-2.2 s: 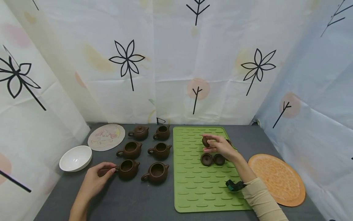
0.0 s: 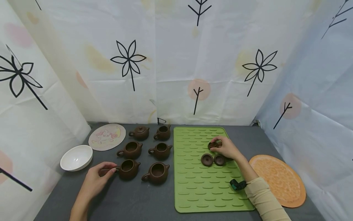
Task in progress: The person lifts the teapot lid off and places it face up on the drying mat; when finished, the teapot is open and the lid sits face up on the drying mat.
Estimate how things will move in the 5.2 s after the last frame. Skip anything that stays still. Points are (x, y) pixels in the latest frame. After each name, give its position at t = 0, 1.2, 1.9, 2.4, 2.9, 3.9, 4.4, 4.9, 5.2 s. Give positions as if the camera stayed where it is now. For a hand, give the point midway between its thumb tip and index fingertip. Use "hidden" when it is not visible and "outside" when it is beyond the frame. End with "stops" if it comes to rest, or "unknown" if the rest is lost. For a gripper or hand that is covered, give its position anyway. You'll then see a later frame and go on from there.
small brown clay teapot lid: (141, 130) (141, 130) (141, 130) (141, 130) (139, 130) (144, 122) (171, 113) (197, 120) (205, 126)
left hand: (114, 169) (118, 143) (129, 129) (131, 131) stops
right hand: (210, 147) (196, 134) (153, 127) (142, 128) (139, 128) (143, 122) (172, 113) (198, 118) (204, 123)

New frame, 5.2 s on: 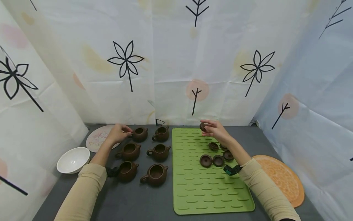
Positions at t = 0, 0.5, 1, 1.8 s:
small brown clay teapot lid: (203, 127) (208, 135) (204, 142) (202, 147)
right hand: (203, 124) (205, 135) (204, 140) (201, 146)

